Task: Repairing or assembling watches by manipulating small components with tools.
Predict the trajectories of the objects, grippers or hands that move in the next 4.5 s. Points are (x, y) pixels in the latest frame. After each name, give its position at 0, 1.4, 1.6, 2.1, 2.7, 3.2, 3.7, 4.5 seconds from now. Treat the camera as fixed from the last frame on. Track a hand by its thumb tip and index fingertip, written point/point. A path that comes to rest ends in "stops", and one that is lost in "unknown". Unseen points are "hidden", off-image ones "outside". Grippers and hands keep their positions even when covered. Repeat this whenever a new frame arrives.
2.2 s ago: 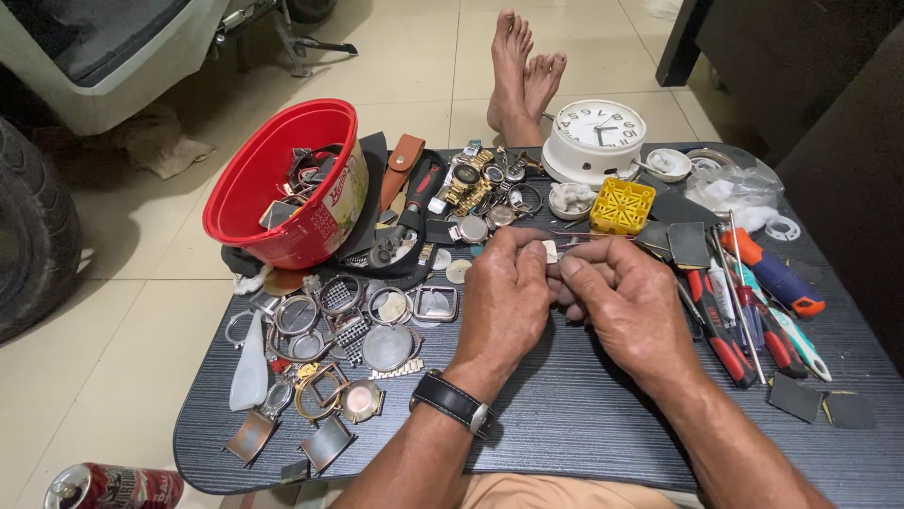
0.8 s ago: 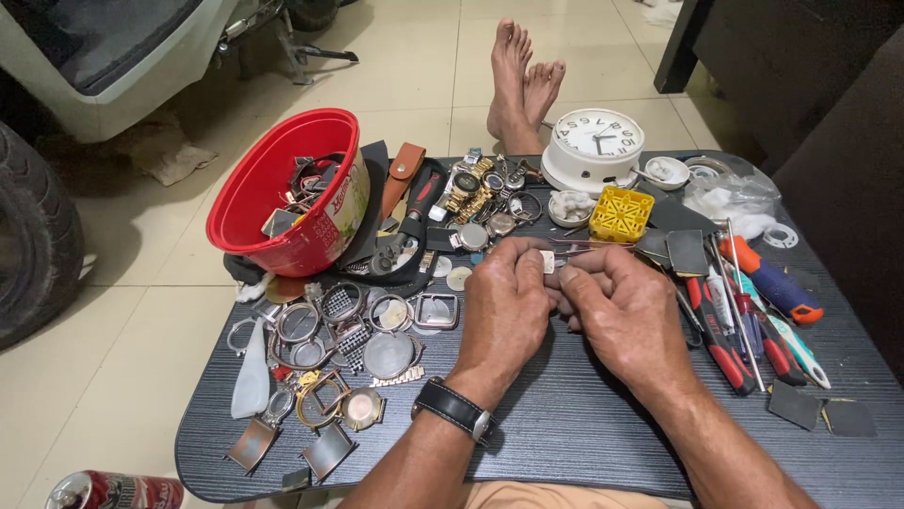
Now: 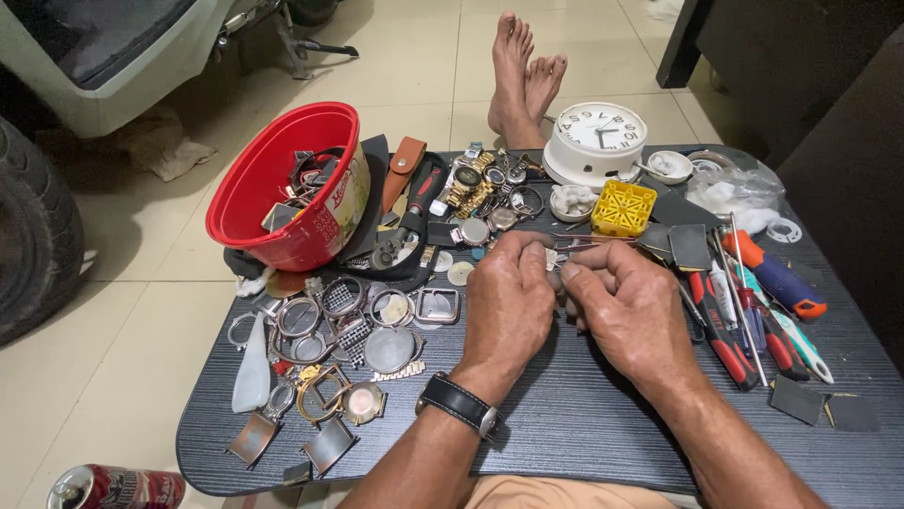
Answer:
left hand: (528, 248)/(549, 244) (534, 251)/(553, 247) (532, 251)/(553, 246) (537, 249)/(554, 246) (529, 252)/(554, 241) (527, 253)/(556, 242) (530, 253)/(559, 243) (534, 260)/(537, 229)

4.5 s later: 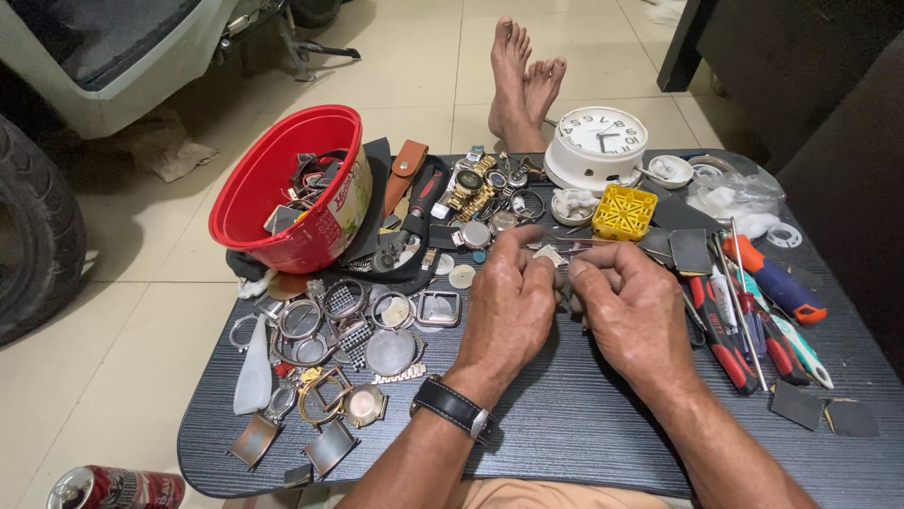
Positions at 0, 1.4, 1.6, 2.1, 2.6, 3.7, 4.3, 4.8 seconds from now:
left hand: (534, 263)/(537, 233) (547, 268)/(571, 255) (542, 272)/(537, 231) (545, 270)/(559, 249) (542, 274)/(544, 236) (538, 265)/(552, 240) (532, 254)/(548, 248) (533, 251)/(548, 247)
right hand: (576, 269)/(573, 260) (567, 273)/(566, 268) (572, 270)/(570, 266) (574, 271)/(569, 262) (576, 275)/(572, 268) (567, 269)/(571, 252) (557, 274)/(550, 269) (568, 272)/(561, 272)

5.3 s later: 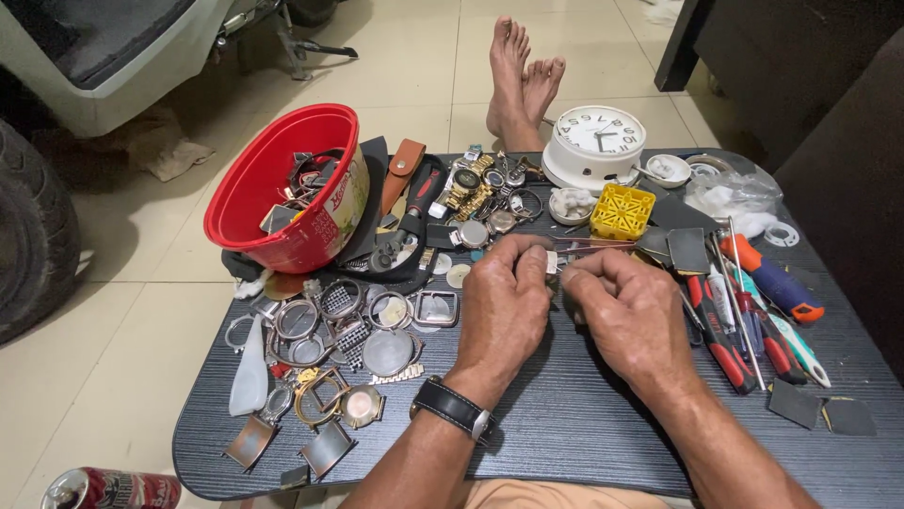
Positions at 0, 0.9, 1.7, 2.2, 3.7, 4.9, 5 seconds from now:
left hand: (532, 253)/(553, 248) (534, 258)/(554, 255) (538, 256)/(558, 255) (543, 258)/(560, 245) (542, 259)/(561, 246) (540, 259)/(553, 247) (550, 264)/(555, 246)

